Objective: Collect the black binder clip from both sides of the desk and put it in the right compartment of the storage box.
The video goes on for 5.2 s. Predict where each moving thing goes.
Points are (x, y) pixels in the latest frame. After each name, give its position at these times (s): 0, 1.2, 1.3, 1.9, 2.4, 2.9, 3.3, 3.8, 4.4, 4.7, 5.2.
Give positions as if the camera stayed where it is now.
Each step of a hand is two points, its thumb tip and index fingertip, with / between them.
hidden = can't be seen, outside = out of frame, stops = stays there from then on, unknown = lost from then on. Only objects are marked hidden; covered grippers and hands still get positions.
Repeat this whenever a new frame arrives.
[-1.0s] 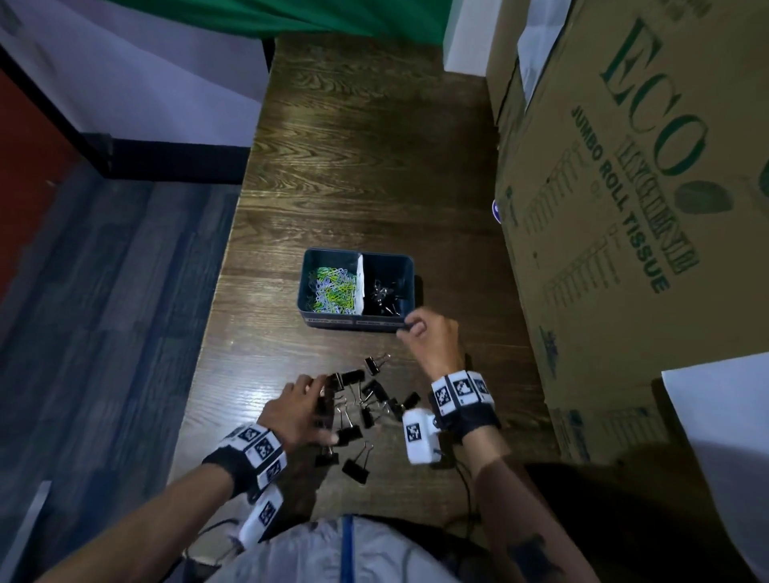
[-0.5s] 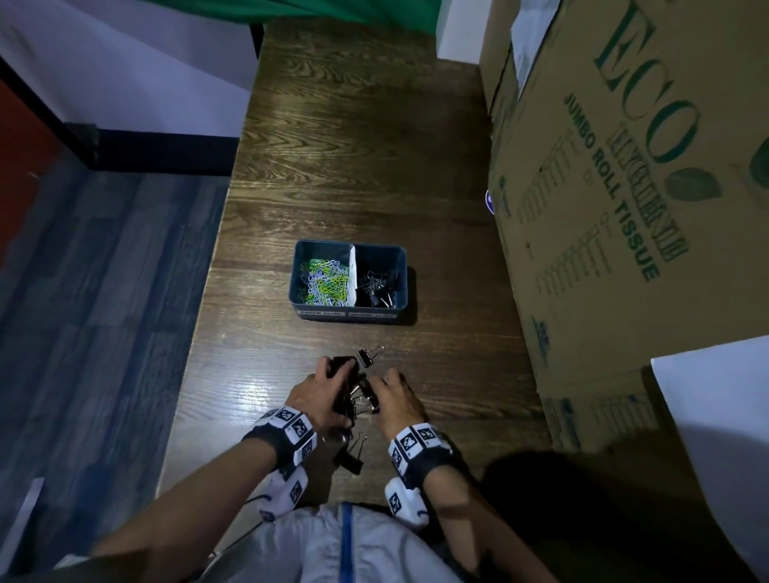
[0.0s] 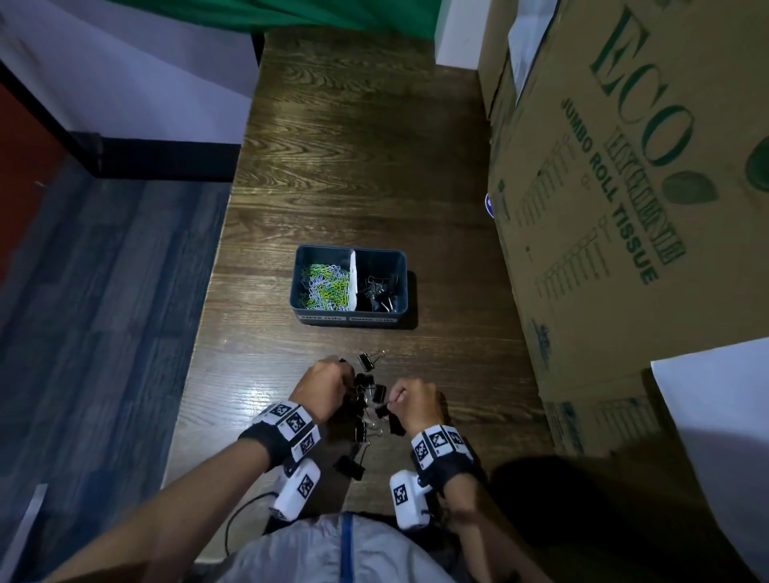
black binder clip: (367, 362) (367, 362) (363, 362) (374, 371) (374, 371) (374, 371) (374, 371) (374, 399) (395, 388) (397, 332) hidden
black binder clip: (347, 375) (341, 369) (342, 367) (341, 381) (381, 285) hidden hidden hidden hidden hidden hidden
black binder clip: (363, 381) (363, 381) (363, 379) (368, 389) (388, 381) (385, 299) hidden hidden hidden hidden hidden
black binder clip: (379, 393) (379, 394) (375, 396) hidden hidden (376, 390) (371, 392) (357, 406) (359, 403) stops
black binder clip: (353, 406) (353, 406) (353, 406) (353, 406) (353, 406) (353, 406) (353, 406) (355, 387) (358, 386) stops
black binder clip: (395, 424) (382, 411) (378, 410) (378, 428) (378, 428) (378, 428) (378, 428) (373, 430) (384, 425) stops
black binder clip: (361, 432) (361, 432) (361, 432) (361, 432) (361, 432) (361, 432) (361, 432) (339, 409) (354, 319) (367, 290) hidden
black binder clip: (351, 468) (351, 468) (351, 468) (351, 468) (351, 468) (351, 468) (349, 470) (353, 428) stops
left hand: (338, 385)/(350, 387) (340, 439)/(346, 358) (341, 432)/(351, 357) (338, 396)/(350, 378) (385, 296)/(392, 266) (334, 383)/(332, 360) (350, 483)/(335, 396) (331, 422)/(341, 387) (357, 325)/(364, 321) (369, 305)/(368, 273) (344, 425)/(339, 371)
right hand: (396, 403)/(389, 406) (381, 438)/(379, 356) (375, 435)/(369, 354) (377, 405)/(375, 389) (391, 392)/(386, 381) (388, 311)/(394, 301) (393, 456)/(370, 376) (376, 426)/(369, 391) (390, 397)/(384, 392) (389, 337)/(386, 328) (383, 347)/(383, 328)

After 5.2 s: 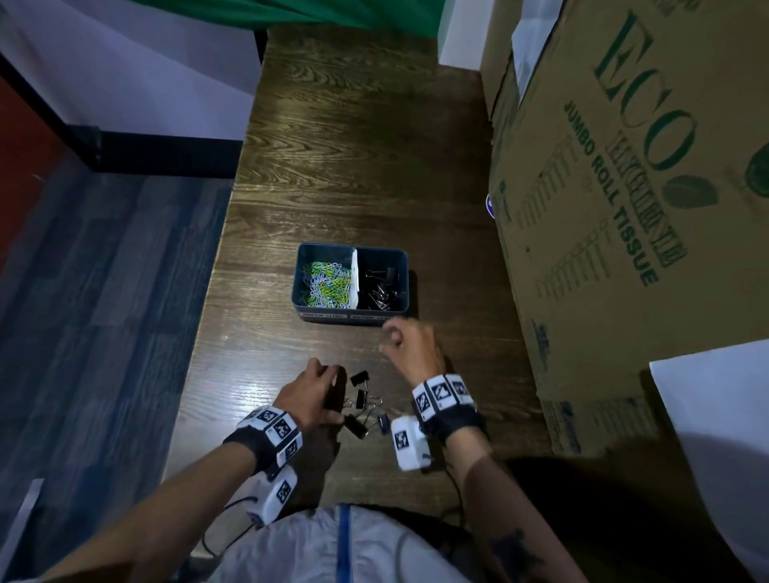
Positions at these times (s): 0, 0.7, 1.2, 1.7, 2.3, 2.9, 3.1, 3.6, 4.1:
black binder clip: (361, 398) (361, 394) (342, 383) (380, 298) hidden hidden hidden hidden hidden
black binder clip: (359, 377) (359, 377) (359, 377) (359, 377) (359, 377) (368, 385) (383, 387) (389, 404) (401, 321)
black binder clip: (383, 423) (376, 411) (384, 408) (403, 367) (393, 287) hidden hidden hidden hidden
black binder clip: (356, 427) (356, 419) (349, 413) (349, 413) (349, 413) (354, 406) (352, 412) (368, 306) hidden
left hand: (344, 422)/(339, 368) (349, 427)/(363, 384) (332, 410)/(336, 390) (380, 307)/(378, 296) (330, 382)/(339, 378) (350, 429)/(356, 394) (350, 427)/(348, 408) (367, 323)/(365, 300) (349, 329)/(353, 322)
right hand: (384, 345)/(384, 326) (380, 418)/(368, 390) (384, 418)/(381, 398) (407, 376)/(402, 371) (391, 293)/(393, 283) (381, 405)/(359, 387) (387, 407)/(373, 391) (388, 408)/(383, 393) (391, 328)/(392, 319)

